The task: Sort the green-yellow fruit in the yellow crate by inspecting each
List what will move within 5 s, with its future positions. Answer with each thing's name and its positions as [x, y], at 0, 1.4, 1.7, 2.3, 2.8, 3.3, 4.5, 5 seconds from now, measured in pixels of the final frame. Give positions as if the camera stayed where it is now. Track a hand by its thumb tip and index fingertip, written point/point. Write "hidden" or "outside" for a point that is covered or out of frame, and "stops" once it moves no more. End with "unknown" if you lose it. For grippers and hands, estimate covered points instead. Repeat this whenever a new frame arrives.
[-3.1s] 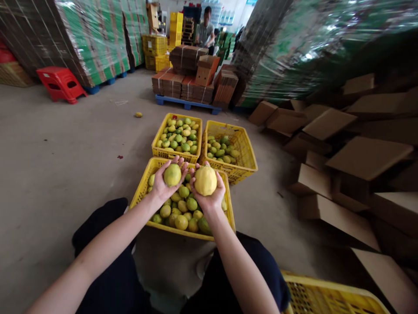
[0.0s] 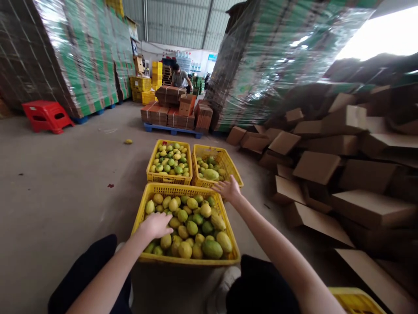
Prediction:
smooth pale yellow lemon: hidden [166, 231] [179, 193] [154, 194] [152, 199] [156, 197] [188, 192] [187, 194]
bumpy green lemon: hidden hidden hidden hidden hidden [184, 202] [207, 191] [206, 194]
left hand: [172, 230]/[171, 219] [173, 236]/[173, 227] [173, 186]/[183, 186] [149, 187]/[157, 182] [147, 189]/[155, 185] [149, 189]/[156, 186] [197, 203]/[186, 181] [183, 184]/[192, 190]
right hand: [226, 175]/[221, 176] [221, 194]/[221, 190] [229, 191]/[228, 188] [188, 217]/[188, 215] [179, 224]/[176, 214] [182, 196]/[186, 200] [202, 195]/[204, 182] [206, 187]/[200, 195]

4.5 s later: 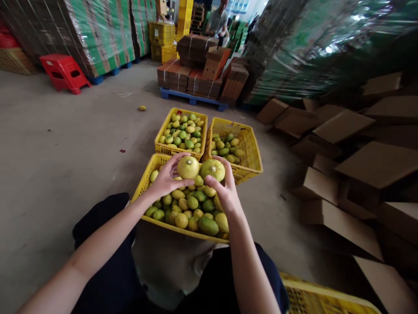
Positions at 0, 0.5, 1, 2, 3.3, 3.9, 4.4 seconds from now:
smooth pale yellow lemon: [188, 168] [187, 170] [189, 174] [186, 167] [191, 184] [211, 172] [210, 172]
bumpy green lemon: [212, 171] [209, 175] [214, 172] [210, 173] hidden [193, 169] [185, 163]
left hand: [196, 183]/[189, 156] [182, 159]/[195, 167] [196, 190]/[195, 162] [186, 165]/[194, 160] [202, 200]/[203, 163] [195, 183]/[192, 155] [195, 176]/[187, 154]
right hand: [203, 175]/[211, 160] [211, 166]/[204, 174] [207, 175]/[212, 165] [205, 168]/[206, 169] [192, 179]/[182, 175] [221, 162]/[205, 163] [218, 163]/[204, 163]

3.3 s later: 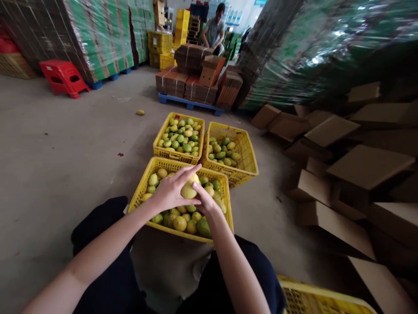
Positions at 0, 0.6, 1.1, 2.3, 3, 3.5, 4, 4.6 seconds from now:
smooth pale yellow lemon: [189, 186] [208, 174] [207, 174] [202, 177] [199, 179] [196, 180] [194, 188] [199, 179]
bumpy green lemon: hidden [191, 171] [183, 165] [179, 173] [170, 172] [170, 176] [172, 183] [172, 173]
left hand: [200, 201]/[201, 165] [193, 184]/[190, 158] [194, 178]/[185, 157] [191, 182]/[187, 163] [166, 164]/[173, 161] [165, 160]/[171, 161] [169, 163]/[177, 177] [169, 162]/[174, 157]
right hand: [190, 181]/[180, 177] [218, 164]/[203, 165] [215, 165]/[201, 165] [193, 174]/[199, 165] [204, 168]/[199, 171] [203, 166]/[195, 170] [201, 181]/[191, 178] [206, 166]/[198, 165]

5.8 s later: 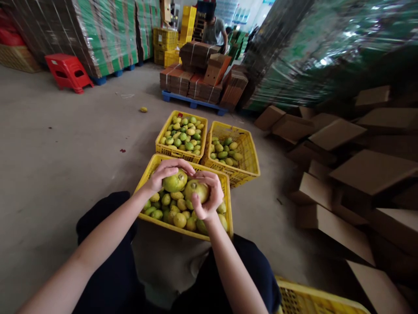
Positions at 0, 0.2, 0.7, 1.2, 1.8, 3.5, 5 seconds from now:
smooth pale yellow lemon: [197, 191] [196, 193] [198, 176] [204, 176] [204, 178] [229, 185] hidden
bumpy green lemon: [174, 180] [174, 180] [179, 169] [179, 169] [182, 173] hidden hidden
left hand: [178, 170]/[192, 173] [178, 170]/[191, 173] [175, 159]/[183, 154] [178, 156]/[181, 151] [182, 161]/[185, 152] [162, 131]/[166, 136] [164, 210]/[165, 207]
right hand: [194, 193]/[196, 183] [192, 194]/[195, 185] [206, 167]/[201, 165] [215, 165]/[209, 161] [216, 169]/[210, 164] [235, 178]/[233, 177] [250, 185]/[252, 181]

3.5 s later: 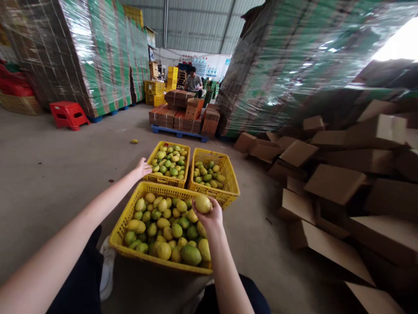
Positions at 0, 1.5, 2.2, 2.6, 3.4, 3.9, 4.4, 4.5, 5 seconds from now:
ridged yellow lemon: hidden hidden hidden hidden [162, 213] [151, 196] [153, 195] [152, 197] [149, 198]
left hand: [145, 159]/[150, 163] [147, 239]/[148, 236] [166, 224]/[170, 224] [166, 226]/[171, 226] [160, 207]/[162, 206] [152, 183]/[161, 186] [150, 182]/[157, 183] stops
right hand: [207, 197]/[206, 196] [219, 202]/[220, 198] [224, 199]/[225, 198] [219, 199]/[221, 198] [210, 198]/[211, 195] [174, 213]/[176, 216] [151, 245]/[162, 247] [153, 246]/[162, 246] [172, 209]/[182, 199]

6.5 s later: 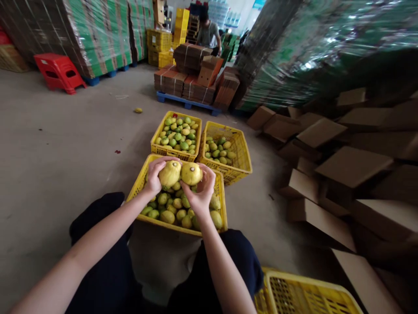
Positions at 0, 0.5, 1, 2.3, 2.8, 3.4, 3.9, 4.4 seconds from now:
ridged yellow lemon: [170, 174] [170, 173] [170, 172] [180, 174] [174, 192] [176, 169] [178, 176] [173, 181]
smooth yellow lemon: [191, 174] [191, 173] [190, 172] [202, 179] [205, 197] [198, 174] [191, 171] [181, 168]
left hand: [165, 162]/[177, 161] [165, 162]/[178, 161] [166, 159]/[176, 160] [180, 158]/[181, 158] [185, 169]/[175, 180] [173, 160]/[181, 152] [175, 161]/[183, 157] [172, 161]/[178, 168]
right hand: [183, 181]/[200, 167] [183, 180]/[196, 164] [182, 179]/[194, 161] [211, 169]/[207, 165] [213, 183]/[207, 188] [207, 168]/[201, 162] [182, 171]/[186, 162] [163, 195]/[175, 170]

